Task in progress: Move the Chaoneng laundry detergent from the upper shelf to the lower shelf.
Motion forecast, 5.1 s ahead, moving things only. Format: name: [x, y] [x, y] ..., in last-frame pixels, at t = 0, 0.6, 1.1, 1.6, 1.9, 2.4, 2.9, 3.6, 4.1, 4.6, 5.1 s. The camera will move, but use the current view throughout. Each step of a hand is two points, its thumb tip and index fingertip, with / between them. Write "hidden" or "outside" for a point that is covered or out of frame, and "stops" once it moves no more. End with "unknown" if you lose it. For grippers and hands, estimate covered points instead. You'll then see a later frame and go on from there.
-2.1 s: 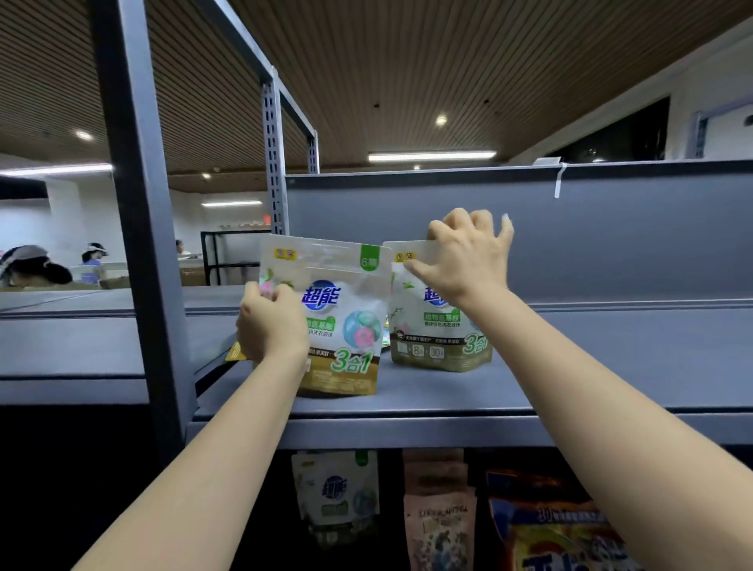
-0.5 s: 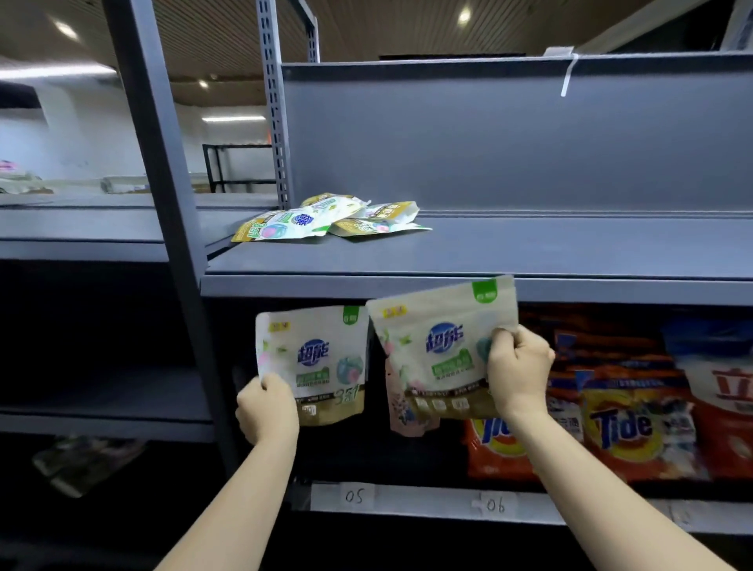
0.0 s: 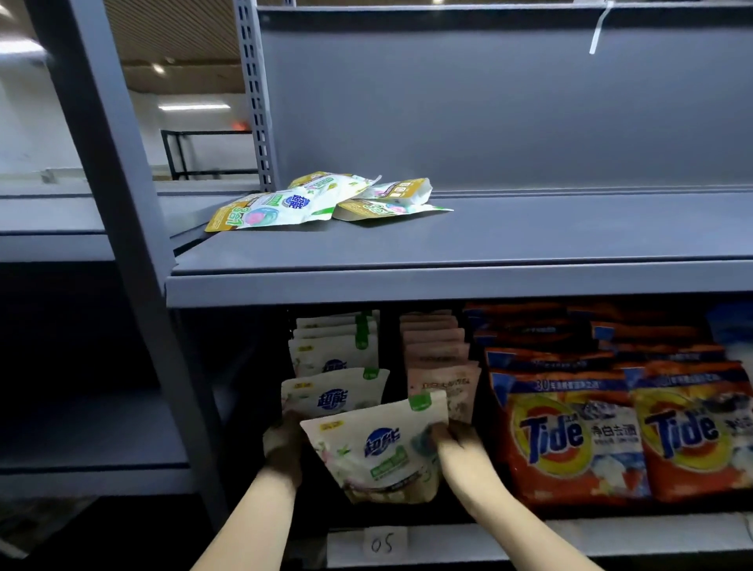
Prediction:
white and gold Chaoneng detergent pouch: [335, 403] [336, 365] [334, 345] stops
white and gold Chaoneng detergent pouch: [380, 450] [339, 410] [332, 400] [334, 394] [333, 393] [338, 383] stops
white and gold Chaoneng detergent pouch: [277, 210] [277, 210] [277, 210] [277, 210] [277, 210] [277, 210] [277, 210] [271, 206] [365, 230] [363, 239] [342, 186]
white and gold Chaoneng detergent pouch: [386, 211] [386, 211] [386, 211] [386, 211] [386, 211] [386, 211] [386, 211] [371, 210] [468, 226] [469, 208] [524, 110]
left hand: [296, 414]/[308, 415] [286, 393]/[303, 393] [326, 427]/[311, 401] [322, 426]/[309, 402] [319, 417]/[287, 411] [327, 415]/[315, 402] [329, 211]/[322, 219] [308, 194]/[312, 207] [436, 180]/[411, 210] [343, 209]/[327, 226] [271, 150]/[258, 159]
right hand: [428, 425]/[416, 424] [374, 421]/[362, 409] [354, 407]/[358, 391] [365, 417]/[371, 409] [369, 416]/[376, 409] [378, 424]/[374, 393] [440, 213]/[460, 246] [399, 204]/[392, 210] [515, 206]/[502, 213] [499, 208]/[503, 190] [597, 110]/[576, 109]

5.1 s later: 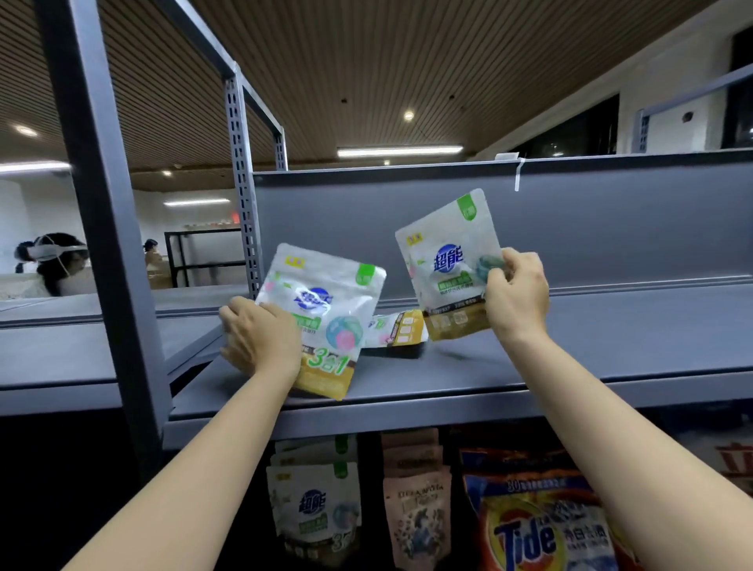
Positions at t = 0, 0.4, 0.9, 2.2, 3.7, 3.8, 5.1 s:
white and gold Chaoneng detergent pouch: [315, 320] [333, 308] [301, 372] [315, 506] [310, 490] stops
white and gold Chaoneng detergent pouch: [451, 266] [456, 298] [499, 352] [308, 557] [308, 535] stops
white and gold Chaoneng detergent pouch: [307, 318] [307, 318] [307, 318] [307, 318] [307, 318] [307, 318] [292, 322]
left hand: [256, 306]/[246, 309] [290, 322]/[290, 327] [234, 384]/[256, 397] [268, 541]/[282, 539] [295, 559]/[278, 563] [305, 532]/[295, 549] [312, 330]/[308, 340]
right hand: [500, 271]/[485, 270] [492, 308]/[488, 319] [545, 323]/[531, 357] [351, 556]/[349, 556] [378, 558]/[378, 540] [380, 545]/[382, 539] [388, 321]/[400, 328]

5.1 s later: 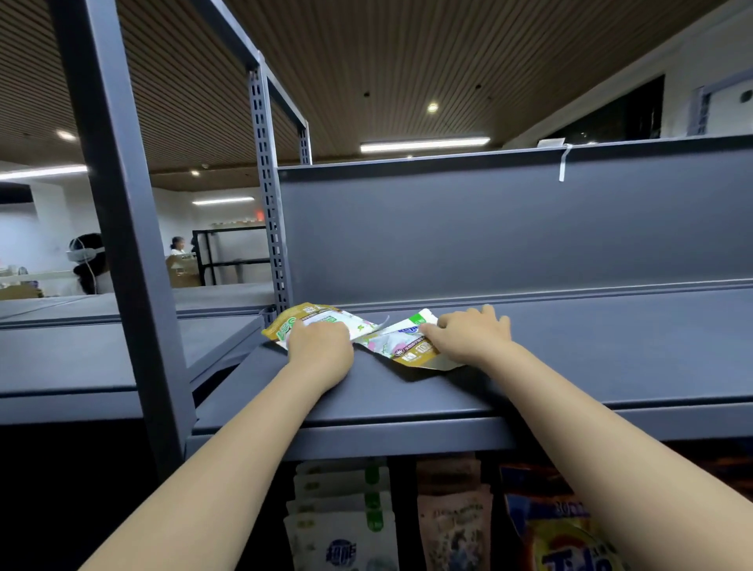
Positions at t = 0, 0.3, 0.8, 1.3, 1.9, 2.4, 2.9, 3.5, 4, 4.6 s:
white and gold Chaoneng detergent pouch: [320, 325] [324, 361] [350, 369] [348, 341] [338, 415] outside outside outside outside outside
white and gold Chaoneng detergent pouch: [414, 341] [443, 357] [455, 301] [462, 291] [487, 398] [410, 567] [348, 546] [344, 543] [346, 531] [346, 531]
left hand: [341, 335]/[336, 345] [362, 325]/[360, 332] [335, 342]/[316, 347] [303, 308]/[289, 338] [270, 427]/[277, 433] outside outside outside outside outside
right hand: [424, 326]/[436, 332] [444, 351]/[473, 337] [469, 304]/[476, 292] [503, 294]/[495, 306] [560, 415]/[573, 457] outside outside outside outside outside

